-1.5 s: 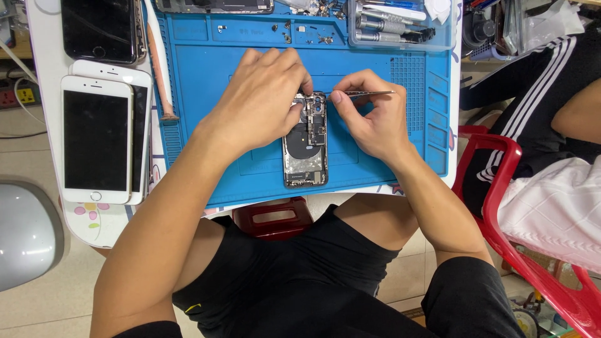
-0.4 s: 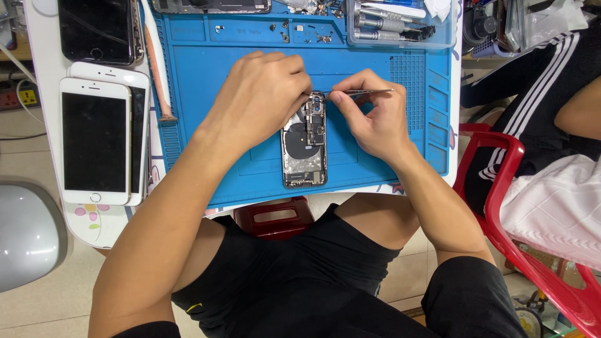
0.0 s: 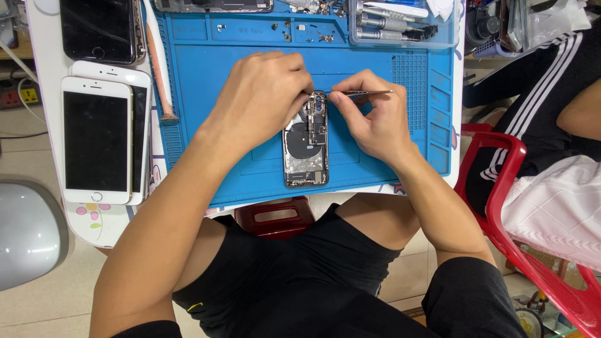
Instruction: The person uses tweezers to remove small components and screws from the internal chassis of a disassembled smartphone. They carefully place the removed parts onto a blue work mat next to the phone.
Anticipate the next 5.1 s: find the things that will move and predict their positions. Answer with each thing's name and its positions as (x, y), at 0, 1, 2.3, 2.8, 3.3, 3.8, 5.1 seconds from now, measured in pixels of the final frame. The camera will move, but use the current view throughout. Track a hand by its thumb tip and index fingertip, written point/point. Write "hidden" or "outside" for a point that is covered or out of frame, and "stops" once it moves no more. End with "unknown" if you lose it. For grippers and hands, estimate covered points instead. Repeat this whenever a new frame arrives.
curved metal tweezers: (362, 93) (364, 93) (381, 81) (381, 78) (384, 78) (384, 80) (380, 83)
small camera module with flex cables: hidden hidden (313, 93) (316, 68) (234, 49) (235, 41) (211, 70)
detached phone screen assembly: (214, 5) (214, 5) (214, 5) (214, 5) (214, 5) (214, 5) outside
left hand: (306, 93)/(301, 94) (301, 100)/(297, 98) (303, 90)/(303, 92) (318, 63)/(315, 57) (245, 42)/(234, 12) (233, 34)/(227, 22) (229, 22)/outside
right hand: (334, 92)/(334, 93) (335, 92)/(335, 94) (360, 78)/(359, 78) (366, 71)/(366, 73) (364, 72)/(360, 75) (363, 75)/(359, 78) (360, 79)/(358, 81)

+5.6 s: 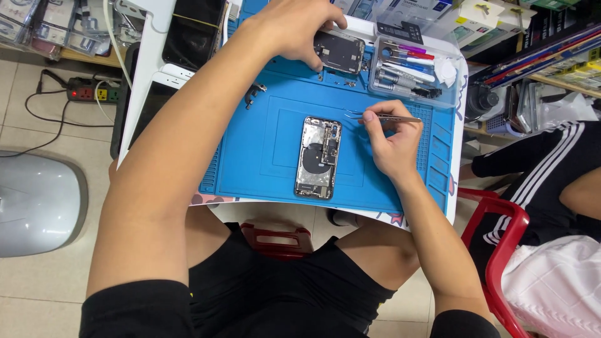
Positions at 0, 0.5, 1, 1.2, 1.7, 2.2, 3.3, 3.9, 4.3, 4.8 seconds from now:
small camera module with flex cables: (254, 92) (254, 92) (253, 92) (252, 89) (248, 29) (252, 36) (249, 36) (257, 26) (249, 37) (257, 35)
left hand: (319, 71)/(342, 21) (258, 79)/(258, 67) (243, 85)/(245, 79) (243, 80)/(247, 79) (237, 25)/(237, 18) (240, 28)/(242, 26) (246, 27)/(250, 25) (258, 18)/(271, 9) (248, 28)/(262, 21) (252, 39)/(258, 20)

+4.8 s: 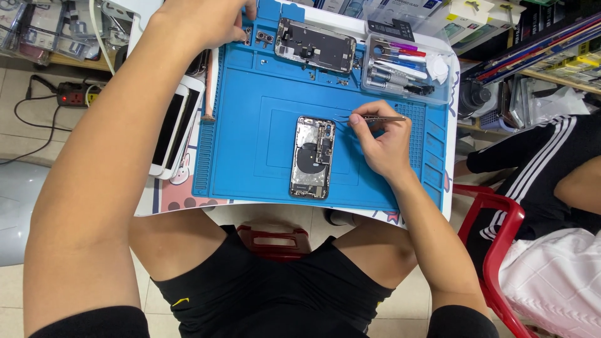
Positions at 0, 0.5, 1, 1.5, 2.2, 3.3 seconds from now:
curved metal tweezers: (372, 118) (374, 117) (375, 117) (375, 118) (392, 111) (397, 115)
detached phone screen assembly: (315, 46) (315, 46) (317, 53) (261, 28) stops
left hand: (242, 38)/(248, 19) (304, 74)/(321, 12) (310, 69)/(319, 35) (249, 51)/(264, 0) unknown
right hand: (354, 114)/(352, 117) (355, 114)/(354, 117) (357, 113)/(355, 117) (356, 113)/(354, 116) (376, 104)/(374, 104) (389, 105)/(380, 98)

